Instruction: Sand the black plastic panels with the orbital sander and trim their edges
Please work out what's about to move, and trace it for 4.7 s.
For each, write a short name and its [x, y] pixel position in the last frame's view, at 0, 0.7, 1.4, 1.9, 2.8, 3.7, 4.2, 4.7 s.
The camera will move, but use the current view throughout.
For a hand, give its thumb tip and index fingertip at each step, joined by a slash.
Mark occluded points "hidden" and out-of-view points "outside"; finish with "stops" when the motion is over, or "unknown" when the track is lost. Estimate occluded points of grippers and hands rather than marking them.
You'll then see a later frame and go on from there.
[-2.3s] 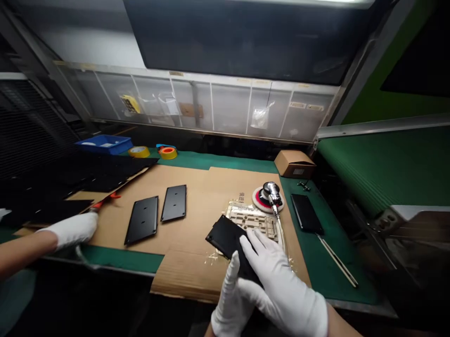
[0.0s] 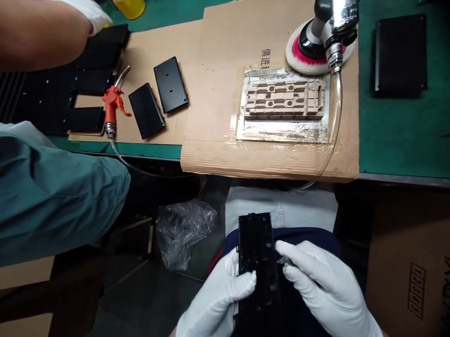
black plastic panel: [258, 270] [257, 271] [230, 224] [221, 121] [281, 90] [286, 103] stops
orbital sander with red pad: [321, 37] [321, 37] [321, 37] [321, 37] [302, 37] [263, 85] [242, 110] [246, 90]
slim metal trimming tool: [287, 262] [284, 269] [399, 168] hidden hidden hidden hidden hidden
left hand: [267, 280]/[269, 249] [266, 281]/[263, 266] [235, 229]/[234, 218] [207, 112]/[231, 102] [272, 117]/[280, 84] outside [233, 1]/[247, 3] [237, 22]/[252, 7]
right hand: [291, 267]/[277, 245] [288, 271]/[275, 253] [372, 167]/[378, 149] [262, 183]/[256, 102] [285, 54]/[280, 14] [253, 68]/[247, 61] [221, 75]/[217, 63] [235, 83]/[238, 61]

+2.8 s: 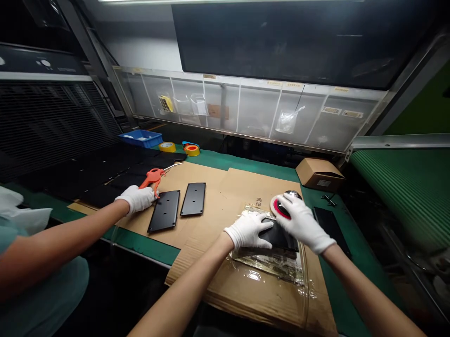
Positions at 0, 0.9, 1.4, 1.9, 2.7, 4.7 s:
black plastic panel: [277, 236] [281, 247] stops
orbital sander with red pad: [285, 207] [264, 225] [249, 237] [253, 224] [262, 226] [275, 234]
left hand: [270, 251]/[276, 229] [282, 201]/[284, 203] [257, 195]/[263, 197] [257, 199]/[264, 198] [267, 198]/[276, 196] [279, 205]/[288, 204]
right hand: [278, 217]/[275, 200] [262, 219]/[258, 213] [243, 216]/[241, 208] [249, 221]/[252, 209] unknown

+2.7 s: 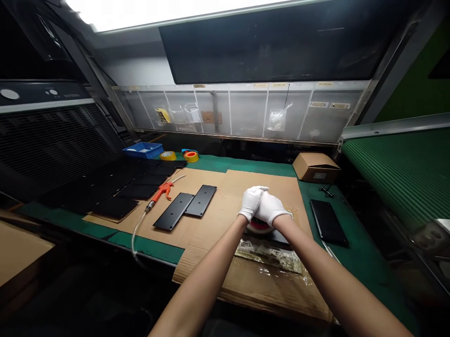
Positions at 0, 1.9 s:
orbital sander with red pad: [260, 221] [270, 229]
left hand: [261, 194]/[269, 192] [273, 200]/[281, 199]

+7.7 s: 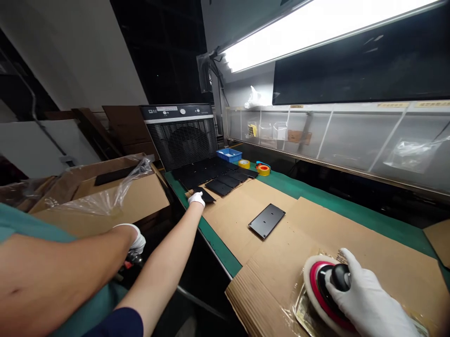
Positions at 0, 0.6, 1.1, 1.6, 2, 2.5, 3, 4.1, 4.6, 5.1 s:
black plastic panel: [241, 210] [297, 236] [342, 289] [318, 278] [312, 276] [257, 233] [204, 200] [208, 196] stops
black plastic panel: [219, 187] [219, 187] [219, 187] [219, 187] [219, 187] [219, 187] [219, 187] [224, 183] [240, 188] [298, 285]
orbital sander with red pad: [335, 288] [334, 283] [339, 278] [345, 273] [341, 274] [336, 283] [331, 280] [331, 277] [330, 278] [337, 278]
right hand: [330, 268]/[343, 252] [329, 267]/[348, 247] [344, 268]/[345, 254] [329, 263]/[347, 247] stops

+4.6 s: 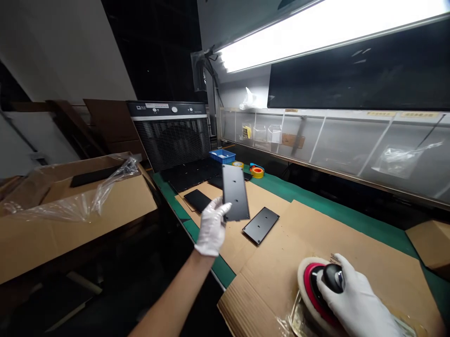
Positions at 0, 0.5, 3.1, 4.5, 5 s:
black plastic panel: [235, 193] [305, 311] [295, 324] [229, 222] hidden
orbital sander with red pad: [327, 286] [334, 286] [326, 279] [330, 281] [333, 280]
left hand: [233, 202]/[228, 195] [271, 312]/[275, 283] [269, 277]/[304, 276] [229, 214]/[230, 214] unknown
right hand: [323, 271]/[334, 256] [325, 272]/[336, 255] [323, 264]/[331, 258] [327, 265]/[336, 254] [327, 267]/[356, 249]

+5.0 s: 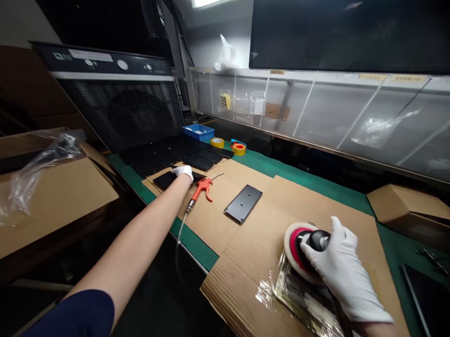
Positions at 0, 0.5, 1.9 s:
orbital sander with red pad: [309, 248] [314, 253] [337, 276]
right hand: [305, 238]/[330, 219] [324, 260]/[314, 232] [328, 267]/[329, 246]

